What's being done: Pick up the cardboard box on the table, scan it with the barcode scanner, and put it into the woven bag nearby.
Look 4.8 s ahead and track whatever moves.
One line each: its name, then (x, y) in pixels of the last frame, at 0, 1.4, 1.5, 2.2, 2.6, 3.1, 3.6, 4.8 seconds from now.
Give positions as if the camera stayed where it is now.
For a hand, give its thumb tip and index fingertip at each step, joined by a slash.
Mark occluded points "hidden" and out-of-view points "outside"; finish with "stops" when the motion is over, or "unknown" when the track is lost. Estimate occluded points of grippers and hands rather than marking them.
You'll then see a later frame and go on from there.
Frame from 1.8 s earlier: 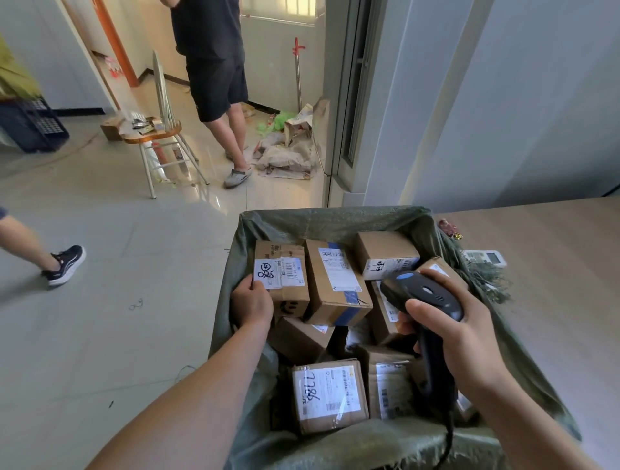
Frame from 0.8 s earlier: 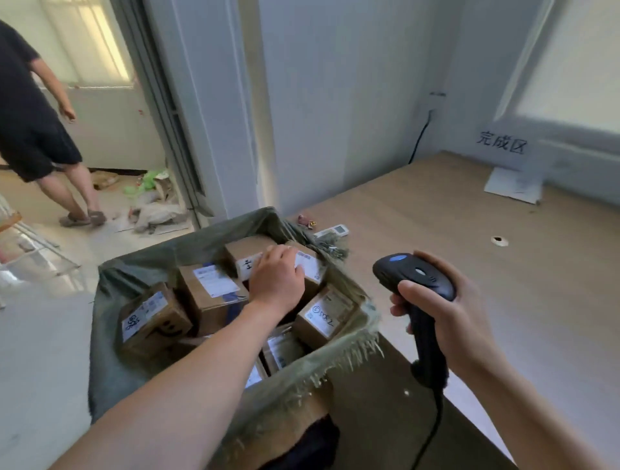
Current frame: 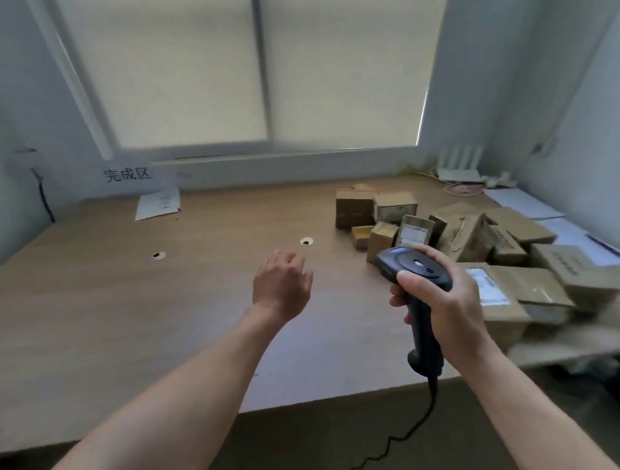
black barcode scanner: (418, 289) (460, 226) (460, 226) (431, 235) (368, 245) (346, 251) (356, 264) (342, 273)
small cardboard box marked 0555: (382, 241) (407, 209) (406, 212) (378, 227) (312, 255) (315, 275) (320, 281) (278, 243)
left hand: (306, 268)/(301, 262) (399, 228)/(388, 225) (401, 230)/(389, 229) (362, 259)/(354, 229) (304, 288)/(292, 266) (302, 307)/(304, 295) (307, 309)/(311, 289) (270, 267)/(256, 237)
right hand: (401, 275)/(410, 242) (450, 215)/(458, 206) (450, 216)/(457, 208) (422, 224)/(428, 217) (358, 234)/(367, 225) (334, 240)/(347, 229) (346, 251)/(359, 240) (319, 251)/(333, 236)

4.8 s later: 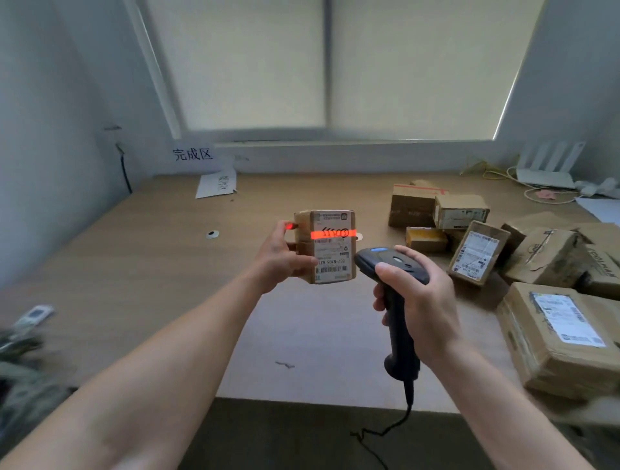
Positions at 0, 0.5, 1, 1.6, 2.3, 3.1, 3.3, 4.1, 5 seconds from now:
black barcode scanner: (395, 291) (340, 354) (181, 388) outside outside outside (84, 419) (517, 313) (557, 246)
small cardboard box marked 0555: (325, 246) (238, 285) (22, 316) outside outside outside stops
left hand: (313, 266)/(301, 232) (244, 290)/(220, 248) (103, 306)/(78, 262) outside outside outside (22, 401)/(30, 400) (382, 279)/(372, 271) (491, 246)/(497, 227)
right hand: (371, 262)/(389, 246) (309, 337)/(321, 293) (129, 383)/(167, 323) outside outside outside (39, 420)/(83, 357) (504, 291)/(510, 262) (548, 235)/(562, 224)

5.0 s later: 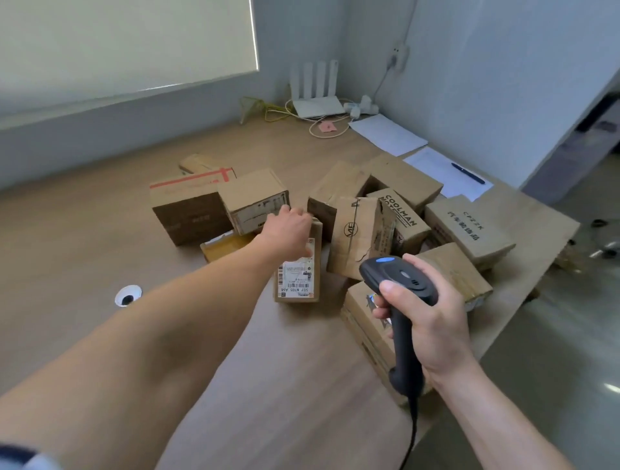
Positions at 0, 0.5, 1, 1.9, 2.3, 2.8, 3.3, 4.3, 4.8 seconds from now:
black barcode scanner: (403, 303) (393, 315) outside outside hidden hidden hidden hidden hidden
cardboard box with green tape: (298, 266) (298, 306) (236, 415) outside outside outside outside hidden hidden
left hand: (310, 250)/(306, 219) (309, 296)/(324, 258) outside/(193, 450) outside outside unknown
right hand: (385, 285)/(394, 256) (374, 293)/(384, 266) outside/(396, 421) outside unknown

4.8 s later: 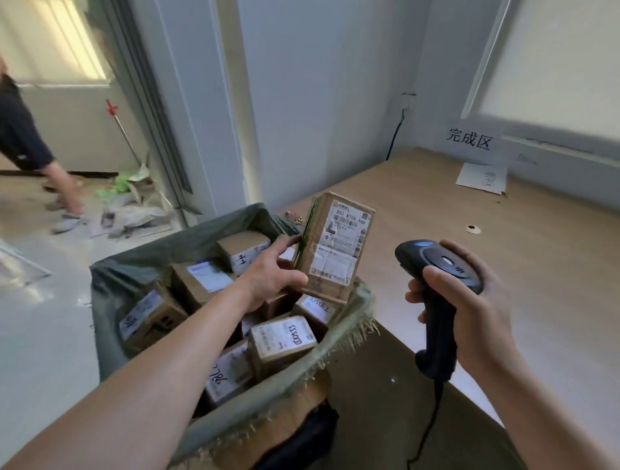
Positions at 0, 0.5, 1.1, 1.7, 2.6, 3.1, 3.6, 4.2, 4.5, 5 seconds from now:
black barcode scanner: (439, 289) (317, 265) (276, 269) (275, 269) (262, 275) (273, 275) (358, 278) outside hidden hidden
cardboard box with green tape: (334, 247) (228, 289) (188, 358) (179, 363) (185, 390) (194, 396) (203, 396) hidden hidden hidden
left hand: (307, 284)/(305, 243) (197, 317)/(210, 285) (141, 373)/(177, 348) (129, 366)/(169, 346) (146, 386)/(176, 371) (171, 397)/(189, 374) (283, 308)/(271, 298) (594, 366)/(559, 330) outside outside
right hand: (417, 274)/(436, 238) (299, 254)/(314, 228) (258, 257)/(272, 233) (257, 258)/(272, 233) (245, 264)/(256, 236) (254, 263)/(269, 237) (343, 265)/(357, 241) outside unknown

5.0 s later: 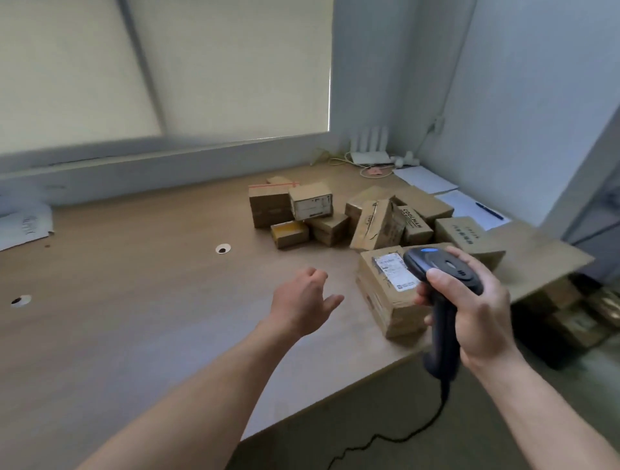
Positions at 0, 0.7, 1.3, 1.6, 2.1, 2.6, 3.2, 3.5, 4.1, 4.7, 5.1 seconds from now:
black barcode scanner: (445, 292) (442, 235) (440, 205) (438, 212) (391, 224) (301, 252) (279, 272) (286, 274) (286, 274) (263, 262) (245, 268)
cardboard box marked 040563: (377, 225) (377, 225) (385, 223) (386, 223) (333, 223) (232, 293) (237, 332) (236, 336) (252, 358) (204, 272) (166, 270)
left hand: (342, 290)/(326, 274) (382, 245)/(371, 235) (388, 240)/(368, 217) (382, 238)/(368, 215) (330, 236)/(317, 210) (225, 314)/(223, 281) (235, 349)/(233, 324) (222, 356)/(210, 315) (237, 380)/(243, 350) (205, 294)/(179, 264) (168, 302)/(126, 265)
right hand: (427, 273)/(436, 249) (433, 217)/(446, 207) (432, 197)/(437, 183) (432, 202)/(434, 193) (381, 210)/(388, 201) (288, 237)/(302, 222) (261, 258)/(277, 241) (269, 260)/(283, 242) (269, 260)/(283, 240) (237, 245)/(257, 222) (218, 247)/(226, 226)

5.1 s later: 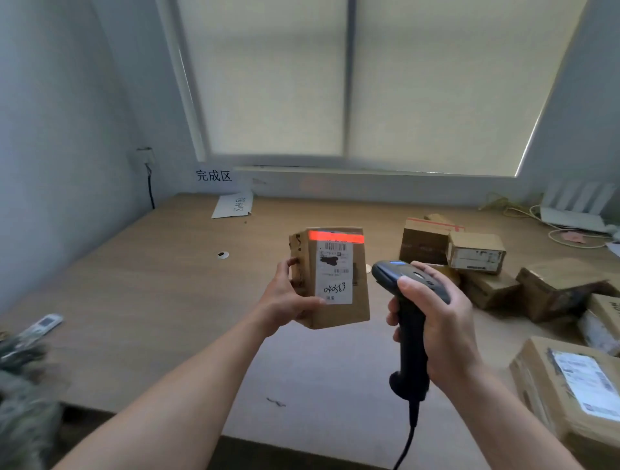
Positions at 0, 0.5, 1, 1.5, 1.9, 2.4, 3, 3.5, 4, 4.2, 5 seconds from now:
black barcode scanner: (412, 307) (401, 336) (302, 343) (103, 343) outside outside outside outside outside outside (162, 403)
cardboard box marked 040563: (330, 277) (306, 292) (230, 298) (91, 308) outside outside outside outside outside stops
left hand: (325, 304)/(303, 262) (303, 327)/(273, 277) (224, 334)/(196, 285) (78, 344)/(59, 299) outside outside outside outside outside outside (86, 379)/(82, 361)
right hand: (394, 279)/(404, 260) (383, 312)/(385, 274) (276, 324)/(291, 281) (63, 330)/(109, 283) outside outside outside outside outside outside (138, 387)/(155, 343)

